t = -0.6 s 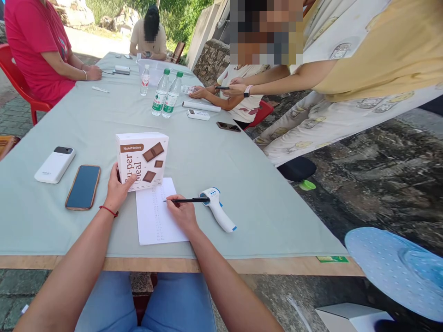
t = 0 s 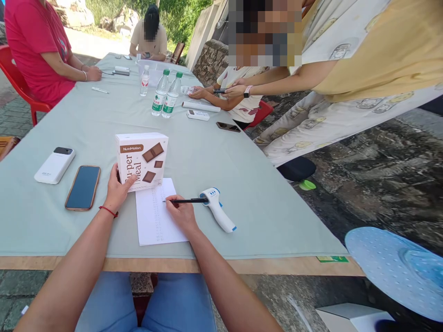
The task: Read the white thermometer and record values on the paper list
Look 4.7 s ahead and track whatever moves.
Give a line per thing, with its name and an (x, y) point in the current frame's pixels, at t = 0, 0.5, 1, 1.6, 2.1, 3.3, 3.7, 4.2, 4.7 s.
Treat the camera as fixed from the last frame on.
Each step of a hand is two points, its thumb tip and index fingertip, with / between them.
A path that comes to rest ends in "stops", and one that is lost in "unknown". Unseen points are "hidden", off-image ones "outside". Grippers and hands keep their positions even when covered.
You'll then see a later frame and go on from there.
white and blue infrared thermometer: (218, 209) (218, 209) (218, 209) (218, 209) (218, 209) (218, 209) (218, 209) (218, 209) (215, 191)
black pen: (187, 200) (187, 201) (187, 201) (187, 201) (188, 201) (190, 200) (202, 194) (179, 193) (179, 193)
right hand: (167, 202)/(165, 202) (168, 202)/(165, 202) (168, 202)/(165, 203) (168, 202)/(166, 202) (169, 202)/(167, 202) (171, 201)/(169, 202) (181, 194)/(179, 202) (189, 202)/(195, 201) (202, 195)/(202, 198)

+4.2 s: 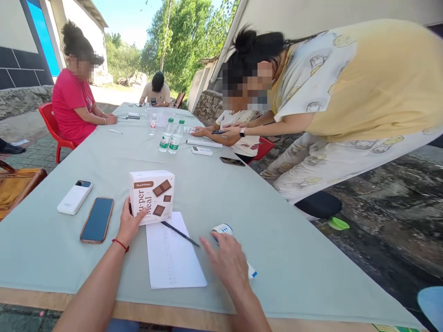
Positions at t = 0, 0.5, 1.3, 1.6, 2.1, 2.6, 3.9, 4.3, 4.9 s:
white and blue infrared thermometer: (227, 240) (226, 232) (189, 222) (190, 220) (187, 217) (187, 218) (214, 232) (216, 233) (224, 225)
right hand: (203, 240)/(210, 239) (216, 233)/(217, 237) (169, 220)/(168, 225) (168, 219)/(167, 225) (167, 217)/(166, 224) (167, 217)/(166, 223) (174, 238)/(170, 234) (176, 240)/(168, 234) (221, 233)/(223, 228)

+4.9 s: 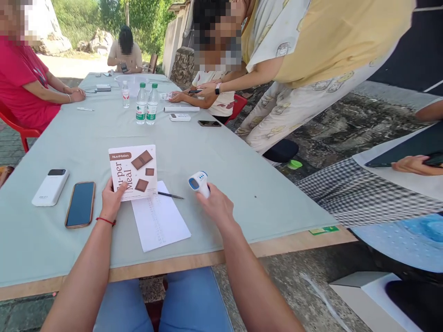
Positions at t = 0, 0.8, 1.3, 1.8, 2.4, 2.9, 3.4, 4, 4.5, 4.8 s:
white and blue infrared thermometer: (200, 185) (210, 198) stops
black pen: (170, 196) (169, 189) (187, 202) (184, 203) (184, 203) (185, 202) (185, 202) (188, 202) (170, 190) (165, 190)
right hand: (199, 193)/(201, 188) (181, 198)/(180, 199) (167, 206)/(168, 209) (166, 207)/(167, 209) (167, 207)/(168, 209) (167, 206)/(168, 209) (168, 207)/(169, 209) (171, 205)/(172, 207) (173, 197)/(172, 192) (172, 202)/(167, 194)

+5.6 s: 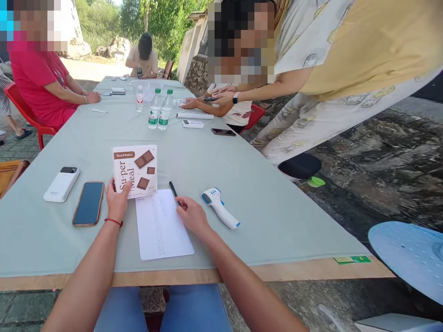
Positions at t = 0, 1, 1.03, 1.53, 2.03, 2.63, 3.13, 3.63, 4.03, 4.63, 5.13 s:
white and blue infrared thermometer: (220, 208) (212, 201) (212, 201) (207, 182) (190, 188) (180, 193) (172, 213) (169, 217) (166, 220) (168, 218) (164, 220)
black pen: (174, 194) (180, 207) stops
white Super Meal box with chocolate pictures: hidden (135, 170) (136, 170) (143, 172) (148, 174) (132, 166) (142, 175) (138, 169) (142, 168) stops
right hand: (180, 208)/(174, 201) (210, 206)/(217, 203) (210, 205)/(217, 202) (203, 185)/(198, 175) (188, 192)/(176, 185) (174, 199)/(165, 198) (164, 217)/(161, 216) (157, 218)/(158, 224) (154, 222)/(154, 225) (157, 224)/(158, 230) (159, 227)/(161, 232)

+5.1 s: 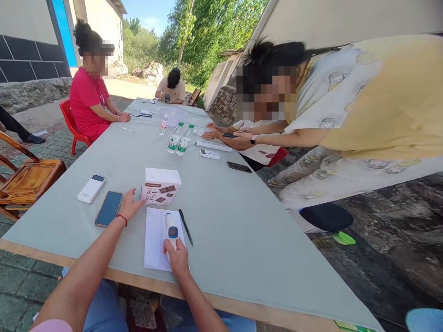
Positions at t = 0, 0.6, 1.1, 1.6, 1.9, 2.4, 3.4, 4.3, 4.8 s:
white and blue infrared thermometer: (172, 234) (172, 235) (169, 226) (165, 228) (166, 230) (170, 229) (166, 229) stops
white Super Meal box with chocolate pictures: (161, 186) (161, 186) (161, 186) (161, 186) (159, 183) (158, 198) (156, 203) stops
left hand: (144, 200)/(137, 190) (124, 224)/(112, 206) (156, 264)/(153, 232) (152, 199)/(146, 182) (152, 196)/(147, 188) (148, 205)/(146, 201) (147, 212)/(146, 205) stops
right hand: (165, 240)/(166, 245) (165, 240)/(166, 245) (163, 230)/(161, 232) (160, 231)/(155, 230) (161, 232)/(156, 230) (163, 234)/(159, 233) (158, 233)/(157, 236) (155, 231)/(156, 232) (156, 231)/(155, 232)

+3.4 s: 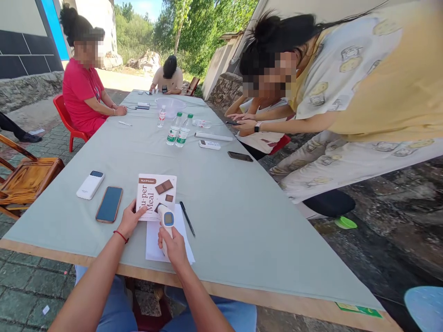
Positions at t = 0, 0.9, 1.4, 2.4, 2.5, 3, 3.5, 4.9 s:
white and blue infrared thermometer: (167, 222) (165, 222) (165, 222) (173, 224) (173, 224) (178, 225) (185, 226) (184, 241)
white Super Meal box with chocolate pictures: (156, 196) (157, 197) (157, 197) (157, 196) (157, 196) (156, 195) (156, 195) (167, 175)
left hand: (148, 206)/(146, 199) (148, 206)/(146, 199) (148, 206)/(146, 199) (148, 205)/(146, 198) (148, 206)/(146, 198) (147, 206)/(145, 197) (146, 206)/(145, 199) (156, 186)/(149, 175)
right hand: (160, 227)/(159, 230) (156, 225)/(157, 226) (157, 224)/(156, 226) (164, 226)/(163, 226) (164, 226)/(165, 230) (168, 229)/(167, 230) (172, 234)/(170, 235) (187, 254)/(185, 239)

